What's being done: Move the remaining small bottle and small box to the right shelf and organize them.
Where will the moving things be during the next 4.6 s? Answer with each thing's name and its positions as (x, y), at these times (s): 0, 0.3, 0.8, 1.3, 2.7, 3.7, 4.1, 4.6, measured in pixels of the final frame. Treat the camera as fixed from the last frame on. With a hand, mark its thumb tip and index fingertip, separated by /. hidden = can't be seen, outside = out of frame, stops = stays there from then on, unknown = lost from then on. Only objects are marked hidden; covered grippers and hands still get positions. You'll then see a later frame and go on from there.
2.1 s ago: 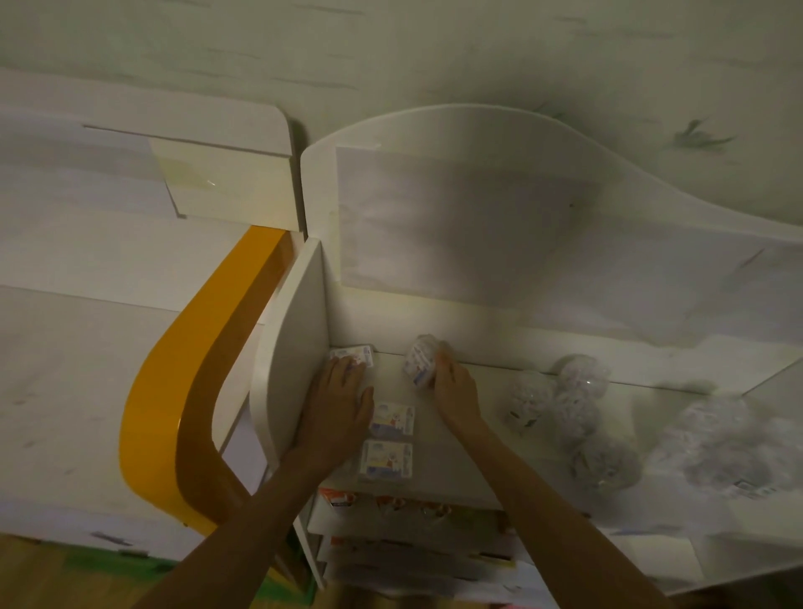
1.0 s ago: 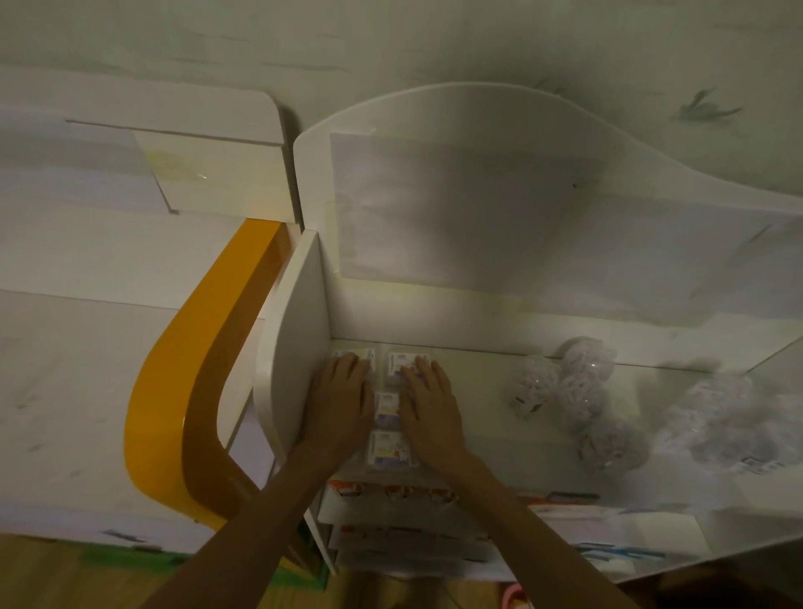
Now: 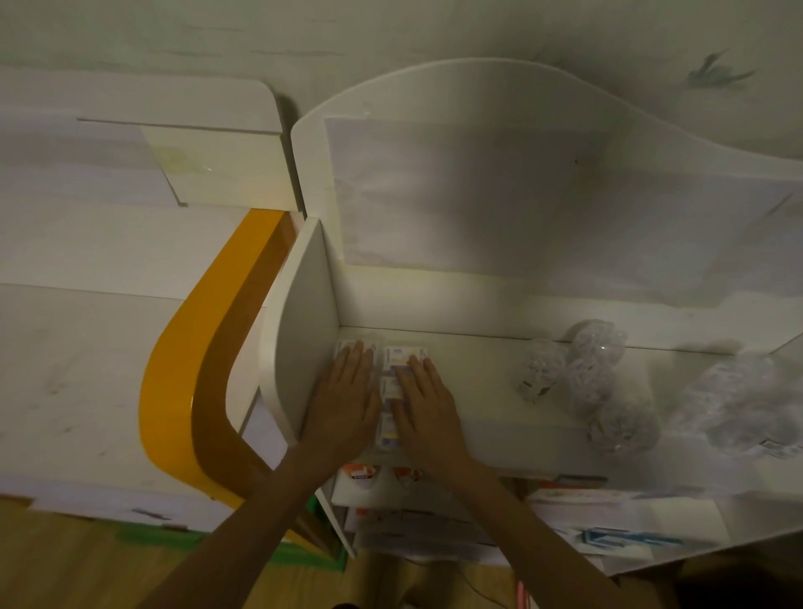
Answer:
round clear cotton swab jar: (542, 370) (542, 370) (542, 370) (542, 370) (542, 370) (544, 368) (536, 359) (520, 352)
left hand: (376, 385)/(365, 351) (377, 393)/(367, 360) (367, 387)/(365, 365) (360, 390)/(364, 366) (376, 381)/(382, 367) (564, 382)/(540, 336) (554, 363)/(528, 329) (531, 350)/(512, 329)
right hand: (397, 395)/(401, 364) (395, 396)/(399, 367) (403, 394)/(400, 368) (402, 396)/(399, 369) (418, 386)/(428, 359) (602, 391)/(609, 359) (594, 389)/(605, 355) (601, 360)/(626, 392)

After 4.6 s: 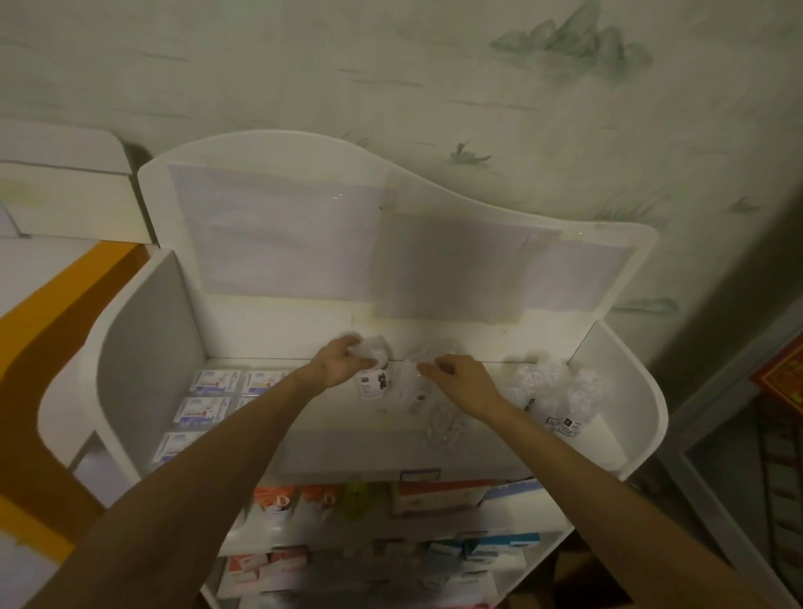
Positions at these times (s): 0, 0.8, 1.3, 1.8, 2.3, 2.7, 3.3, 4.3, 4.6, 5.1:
round clear cotton swab jar: (373, 368) (363, 373) (375, 369) (383, 371) (381, 371) (388, 374) (389, 374) (392, 394) stops
round clear cotton swab jar: (409, 385) (401, 406) (395, 414) (397, 420) (397, 426) (393, 420) (396, 419) (397, 433) stops
left hand: (376, 363)/(365, 347) (368, 378)/(358, 348) (380, 381)/(373, 349) (379, 373)/(379, 350) (386, 362)/(371, 341) (385, 375)/(383, 353) (394, 382)/(385, 360) (405, 371)/(390, 346) (412, 394)/(395, 358) (413, 395)/(396, 359)
right hand: (421, 362)/(443, 387) (392, 394)/(409, 372) (383, 419)/(399, 384) (384, 418)/(411, 398) (422, 409)/(430, 379) (387, 437)/(398, 389) (390, 435)/(405, 391) (442, 418)/(445, 378) (455, 426)/(457, 386) (436, 426)/(455, 398)

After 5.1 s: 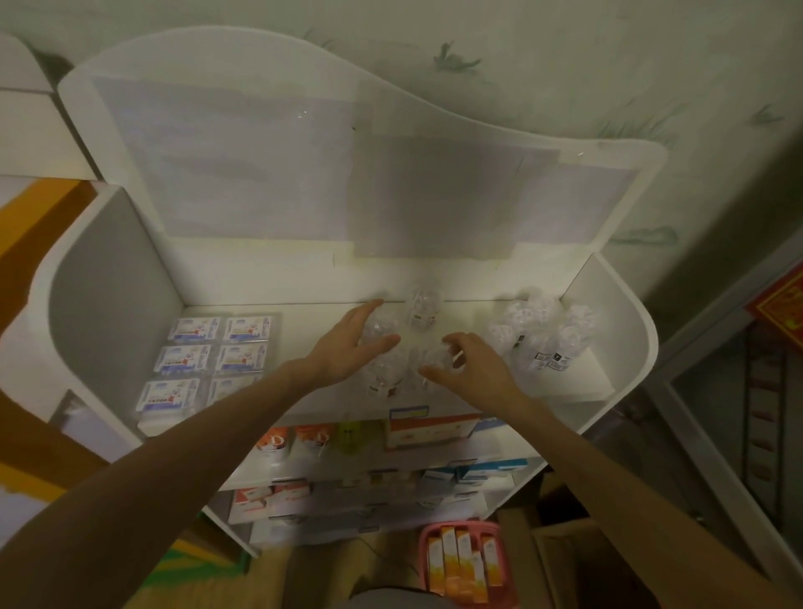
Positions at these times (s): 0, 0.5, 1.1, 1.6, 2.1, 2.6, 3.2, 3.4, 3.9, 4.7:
round clear cotton swab jar: (424, 306) (424, 306) (424, 306) (424, 306) (424, 306) (423, 301) (416, 315) (418, 320) stops
right hand: (423, 366)/(443, 337) (424, 358)/(444, 318) (428, 337)/(444, 325) (418, 335)/(444, 342) (423, 331)/(450, 376) (413, 304)/(430, 272) (410, 305)/(414, 296) (410, 310)/(416, 298) (413, 315)/(419, 301) (411, 317)/(420, 302)

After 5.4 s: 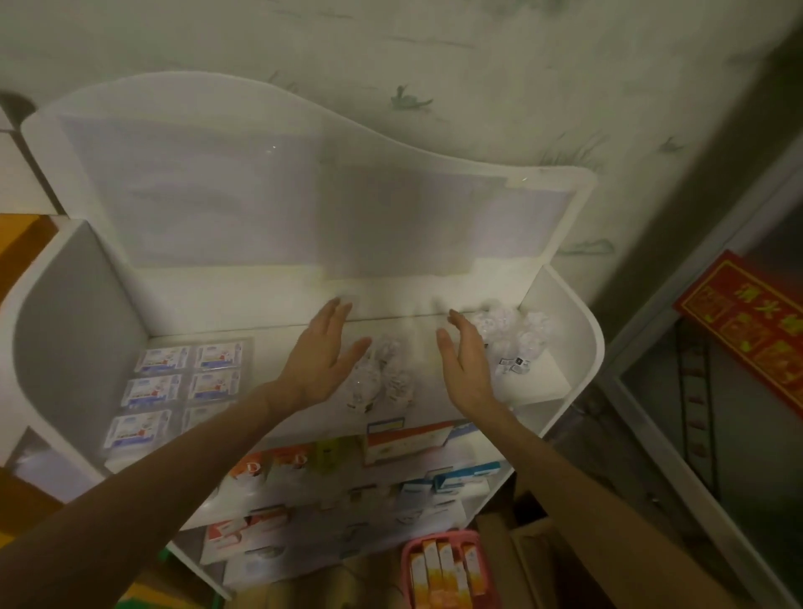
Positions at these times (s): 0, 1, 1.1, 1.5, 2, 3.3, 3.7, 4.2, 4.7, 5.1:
small clear bottle with black label: (508, 359) (511, 355) (511, 354) (507, 355) (507, 357) (501, 364) (474, 376) stops
small clear bottle with black label: hidden (481, 342) (479, 341) (476, 341) (468, 343) (463, 345) (459, 339) (458, 339) (463, 338) (467, 339)
left hand: (366, 338)/(349, 303) (482, 350)/(467, 318) (478, 350)/(465, 318) (479, 346)/(468, 317) (475, 345)/(460, 316) (462, 339)/(458, 314) (454, 333)/(454, 312) (456, 340)/(455, 316) (465, 345)/(463, 321) (485, 340)/(472, 321)
right hand: (443, 330)/(452, 313) (501, 362)/(501, 328) (502, 362)/(500, 330) (500, 369)/(491, 335) (500, 369)/(495, 341) (495, 377)/(492, 348) (488, 390)/(457, 370) (490, 384)/(485, 352) (493, 379)/(484, 353) (524, 364)/(518, 329)

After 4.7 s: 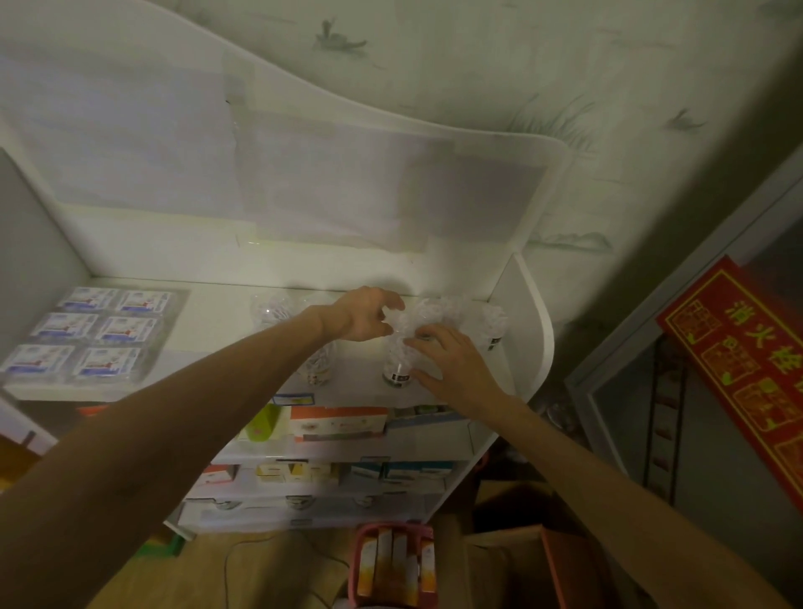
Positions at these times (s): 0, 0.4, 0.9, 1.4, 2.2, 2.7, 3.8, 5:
small clear bottle with black label: (430, 313) (430, 313) (430, 313) (430, 313) (430, 313) (426, 327) (435, 318) (455, 302)
small clear bottle with black label: (464, 326) (462, 344) (466, 348) (456, 352) (435, 366) stops
left hand: (394, 328)/(400, 303) (411, 326)/(408, 304) (416, 345)/(413, 310) (415, 346)/(412, 311) (414, 349)/(410, 313) (415, 347)/(411, 312) (406, 322)/(403, 303) (436, 341)/(431, 306)
right hand: (414, 370)/(410, 340) (453, 359)/(454, 320) (460, 353)/(469, 322) (455, 359)/(456, 322) (447, 348)/(440, 313) (429, 322)/(420, 303) (417, 322)/(424, 306) (461, 311)/(455, 278)

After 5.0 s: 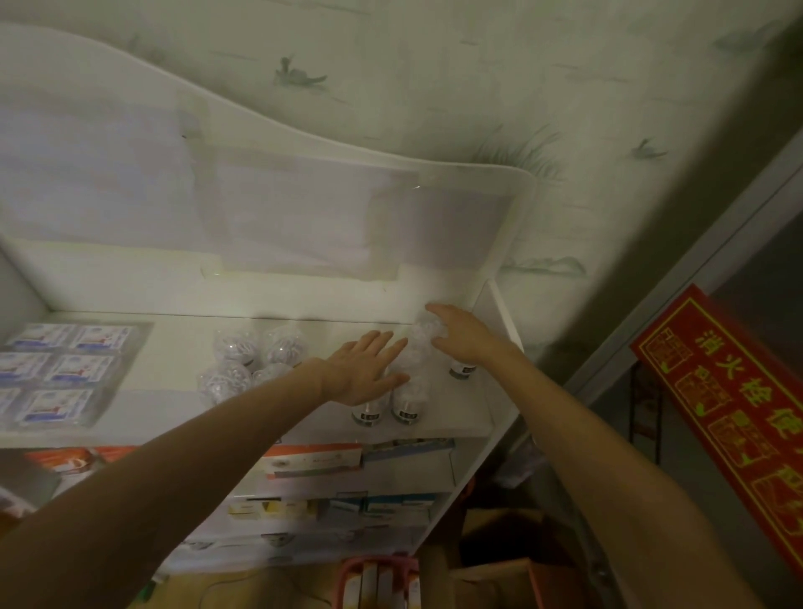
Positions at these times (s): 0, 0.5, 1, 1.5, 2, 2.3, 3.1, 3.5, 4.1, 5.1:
small clear bottle with black label: (424, 334) (434, 344) (442, 349) (442, 330) (435, 353) (435, 358) (437, 362) (437, 362) (437, 362) (436, 377)
small clear bottle with black label: (463, 367) (463, 367) (463, 367) (463, 367) (463, 367) (463, 367) (480, 394) (466, 407) (453, 409) (456, 414)
right hand: (433, 341)/(428, 306) (427, 348)/(448, 326) (428, 348)/(463, 345) (448, 321)/(462, 302) (453, 362)/(428, 337) (431, 342)/(447, 318) (468, 376)/(468, 332) (445, 369)/(469, 338) (440, 360)/(458, 334) (444, 352)/(437, 341)

